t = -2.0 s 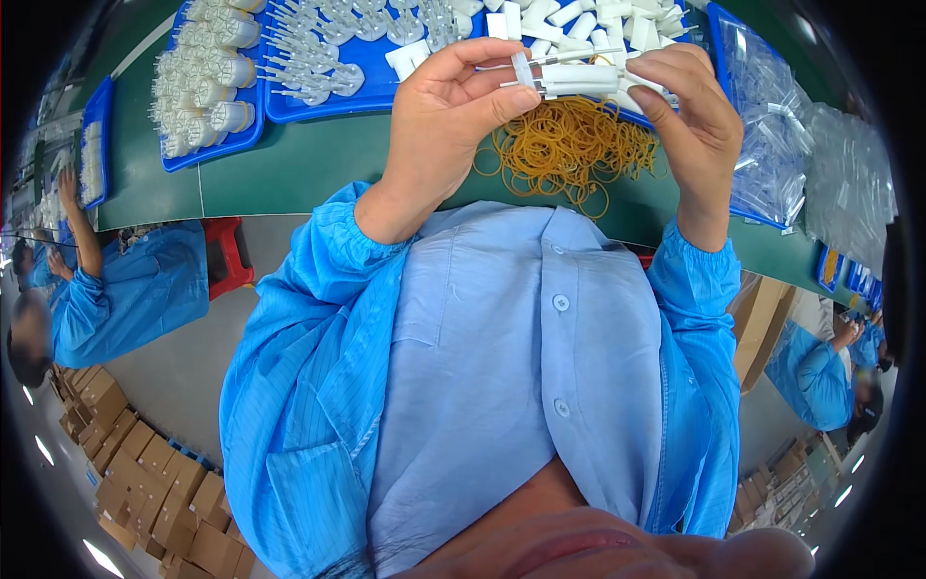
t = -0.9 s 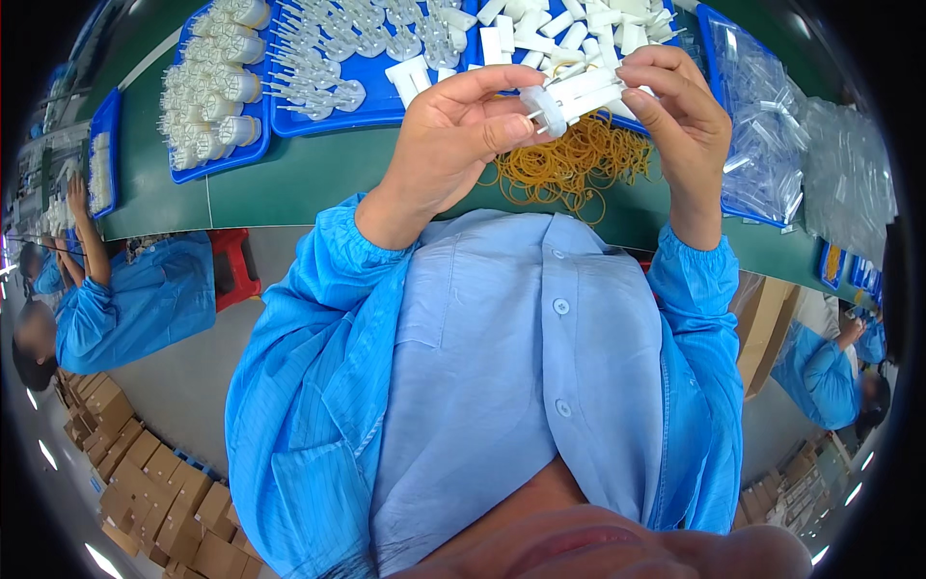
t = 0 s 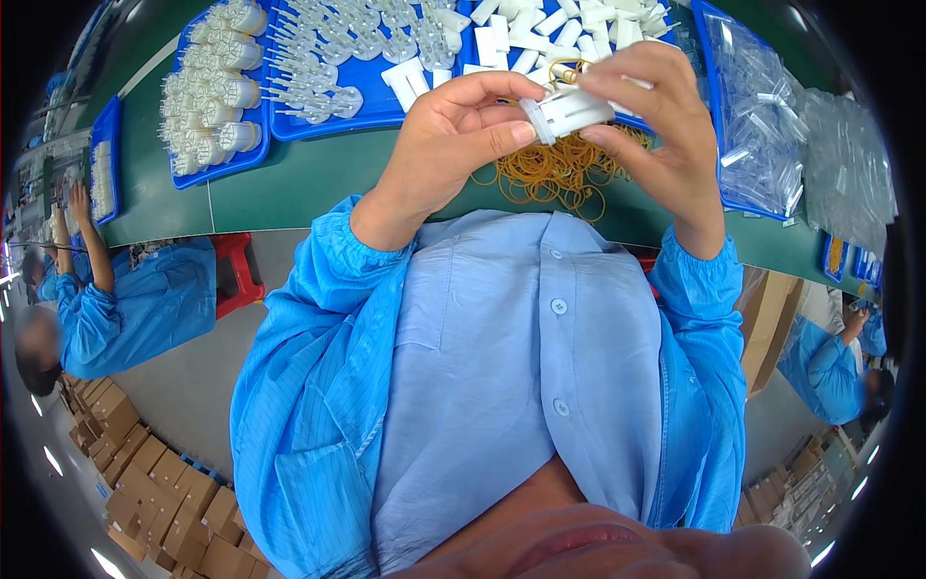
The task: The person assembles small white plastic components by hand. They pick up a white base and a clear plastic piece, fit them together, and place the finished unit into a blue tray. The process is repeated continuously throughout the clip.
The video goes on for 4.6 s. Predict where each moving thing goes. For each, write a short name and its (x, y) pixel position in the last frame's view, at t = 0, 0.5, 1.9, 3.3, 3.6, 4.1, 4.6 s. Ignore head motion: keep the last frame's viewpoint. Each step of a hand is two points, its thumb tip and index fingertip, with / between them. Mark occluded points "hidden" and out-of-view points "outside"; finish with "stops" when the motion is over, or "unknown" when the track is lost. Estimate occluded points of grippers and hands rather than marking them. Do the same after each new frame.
round pronged plastic base assembly: (554, 116) (530, 102) (533, 78) (540, 81) (540, 80) (536, 78) (524, 79)
white plastic piece: hidden hidden (629, 66) (615, 61) (609, 56) (574, 70) (543, 71)
left hand: (528, 131)/(540, 94) (524, 117)/(521, 73) (528, 104)/(514, 59) (529, 104)/(522, 56) (529, 104)/(518, 58) (538, 103)/(521, 54) (519, 105)/(506, 57)
right hand: (596, 132)/(586, 86) (562, 129)/(558, 111) (644, 74)/(627, 54) (635, 66)/(621, 41) (627, 63)/(611, 40) (618, 73)/(595, 53) (582, 81)/(570, 58)

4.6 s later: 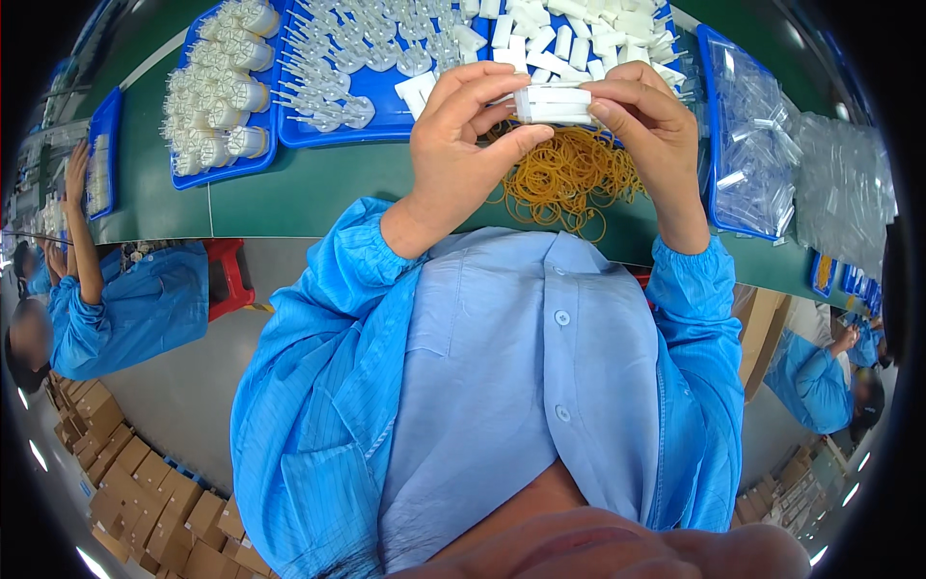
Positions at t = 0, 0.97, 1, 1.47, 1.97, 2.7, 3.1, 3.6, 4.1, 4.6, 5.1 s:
round pronged plastic base assembly: (541, 104) (512, 87) (515, 89) (554, 105) (554, 111) (552, 104) (549, 98) (557, 109) (507, 77) (489, 66) (438, 69)
white plastic piece: hidden (609, 44) (617, 48) (634, 72) (623, 90) (592, 96) (579, 88) (573, 103) hidden hidden hidden
left hand: (534, 129)/(526, 82) (509, 114)/(487, 70) (512, 115)/(490, 71) (540, 131)/(530, 82) (544, 135)/(540, 87) (544, 128)/(541, 85) (540, 126)/(533, 78) (539, 135)/(542, 90) (504, 107)/(483, 59) (486, 98)/(462, 51) (429, 95)/(408, 60)
right hand: (596, 108)/(586, 86) (622, 44)/(611, 33) (629, 49)/(619, 36) (653, 79)/(646, 58) (643, 91)/(627, 71) (631, 91)/(612, 71) (614, 96)/(610, 74) (605, 113)/(605, 97) (574, 28)/(566, 6) (548, 34)/(545, 14) (522, 9)/(524, 10)

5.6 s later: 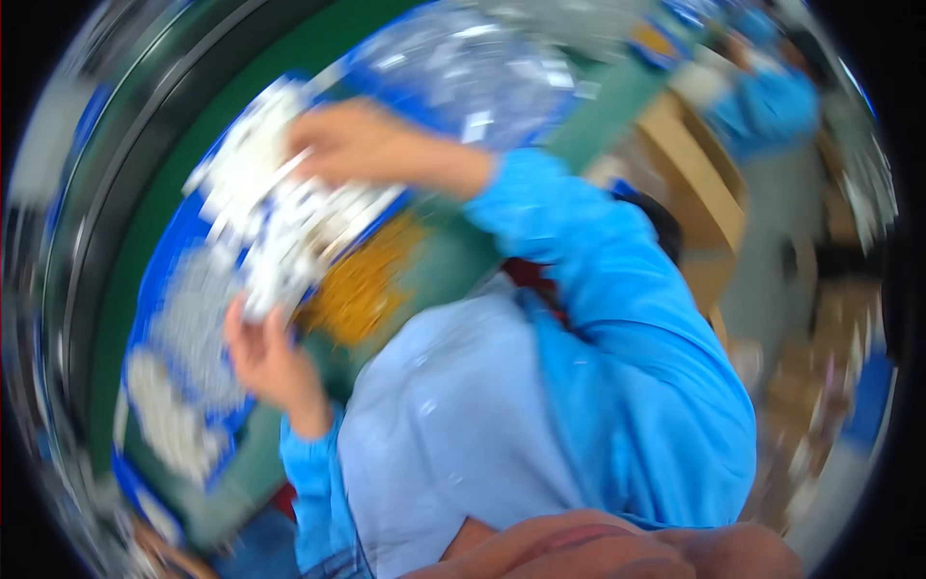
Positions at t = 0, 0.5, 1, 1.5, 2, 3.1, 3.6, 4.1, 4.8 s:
round pronged plastic base assembly: (265, 289) (295, 280) (287, 286) (287, 294) (262, 306) (289, 282) (292, 277) (294, 277) (289, 289)
white plastic piece: (294, 164) (304, 219) (295, 259) (288, 281) hidden hidden hidden hidden hidden
white plastic piece: hidden hidden hidden hidden hidden (299, 219) (302, 239) (295, 257) (286, 280)
left hand: (270, 308)/(243, 290) (310, 298)/(269, 284) (304, 303)/(265, 284) (304, 312)/(266, 292) (282, 324)/(244, 311) (307, 305)/(268, 293) (310, 299)/(275, 285) (308, 301)/(271, 281) (305, 310)/(267, 290)
right hand: (302, 175)/(296, 165) (313, 207)/(298, 198) (312, 237)/(287, 228) (309, 262)/(291, 258) (255, 206)/(244, 203) (305, 216)/(288, 194) (307, 229)/(293, 217) (312, 240)/(295, 233) (310, 258)/(296, 255)

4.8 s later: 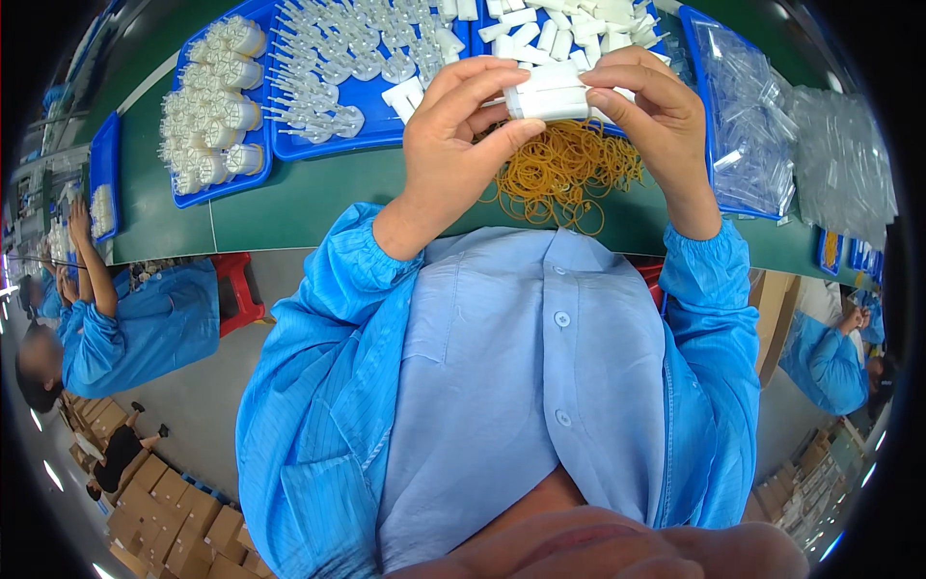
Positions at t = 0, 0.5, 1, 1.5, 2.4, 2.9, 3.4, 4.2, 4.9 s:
round pronged plastic base assembly: (544, 96) (524, 92) (524, 90) (540, 90) (494, 83) (517, 77) (532, 86) (530, 92) (521, 87)
clear plastic sleeve: hidden hidden hidden (719, 93) (606, 68) (613, 80) (611, 81) (593, 93) (566, 99)
left hand: (535, 127)/(527, 74) (490, 96)/(496, 63) (498, 91)/(495, 60) (514, 99)/(511, 66) (464, 93)/(467, 62) (495, 96)/(489, 57) (520, 113)/(507, 66) (523, 116)/(514, 78) (518, 108)/(515, 90)
right hand: (594, 98)/(587, 81) (772, 128)/(775, 113) (756, 121)/(756, 103) (740, 107)/(729, 88) (650, 82)/(631, 53) (653, 91)/(650, 60) (637, 100)/(637, 66) (625, 113)/(627, 73) (608, 116)/(605, 80)

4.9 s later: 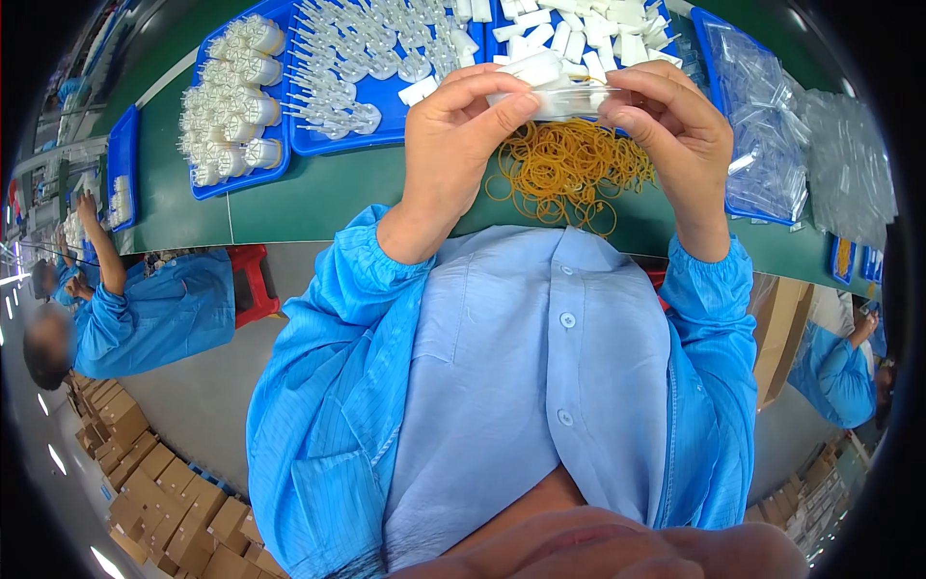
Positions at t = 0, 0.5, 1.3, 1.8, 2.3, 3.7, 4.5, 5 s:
round pronged plastic base assembly: (531, 87) (528, 84) (548, 90) (556, 98) (561, 100) (542, 93) (541, 85) (536, 79)
clear plastic sleeve: (574, 98) (580, 93) (593, 77) (593, 76) (599, 79) (564, 47) (558, 75) hidden
left hand: (528, 107)/(525, 90) (541, 112)/(529, 88) (541, 110)/(530, 93) (545, 113)/(534, 108) (550, 116)/(534, 108) (530, 102)/(530, 107) (495, 96)/(521, 92) (521, 95)/(516, 78)
right hand: (616, 115)/(612, 80) (618, 102)/(611, 73) (627, 76)/(628, 53) (630, 67)/(623, 45) (638, 67)/(617, 40) (546, 132)/(578, 11) (552, 110)/(573, 37) (605, 105)/(627, 46)

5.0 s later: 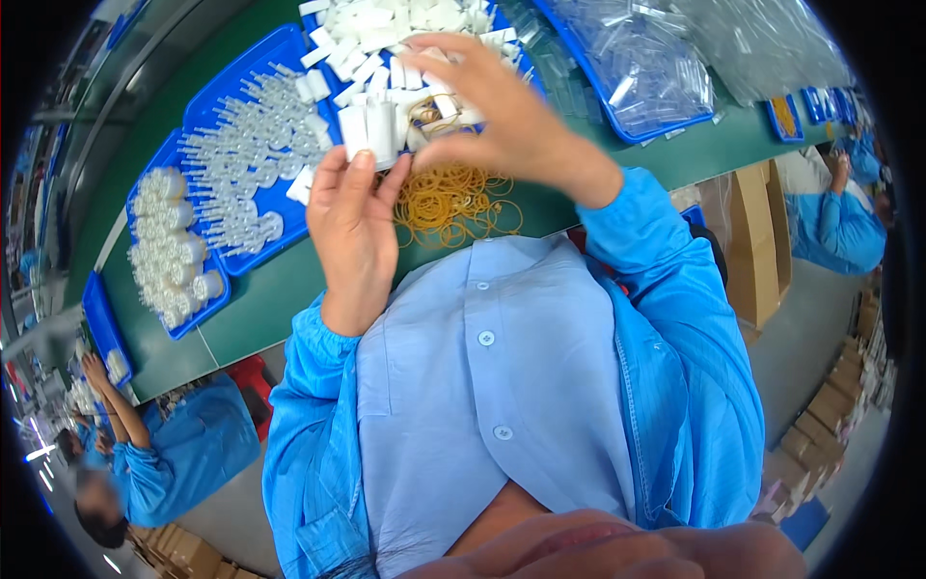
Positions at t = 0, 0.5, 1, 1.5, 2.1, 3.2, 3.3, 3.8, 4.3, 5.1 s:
round pronged plastic base assembly: (368, 135) (388, 124) (405, 132) (369, 153) (362, 152) (356, 152) stops
clear plastic sleeve: hidden hidden (521, 51) (428, 92) (411, 111) (392, 141) (395, 140) stops
left hand: (359, 157)/(353, 142) (367, 146)/(356, 123) (392, 161)/(378, 123) (361, 182)/(347, 146) (361, 182)/(349, 150) (374, 176)/(364, 157) (378, 178)/(367, 158) (379, 173)/(368, 155) (383, 170)/(363, 162) (374, 170)/(367, 148)
right hand: (441, 120)/(423, 59) (611, 46)/(597, 35) (556, 64)/(533, 42) (459, 69)/(438, 58) (431, 95)/(417, 84) (431, 127)/(408, 112) (434, 126)/(410, 113) (433, 122)/(412, 113) (425, 107)/(400, 101) (426, 103)/(402, 95)

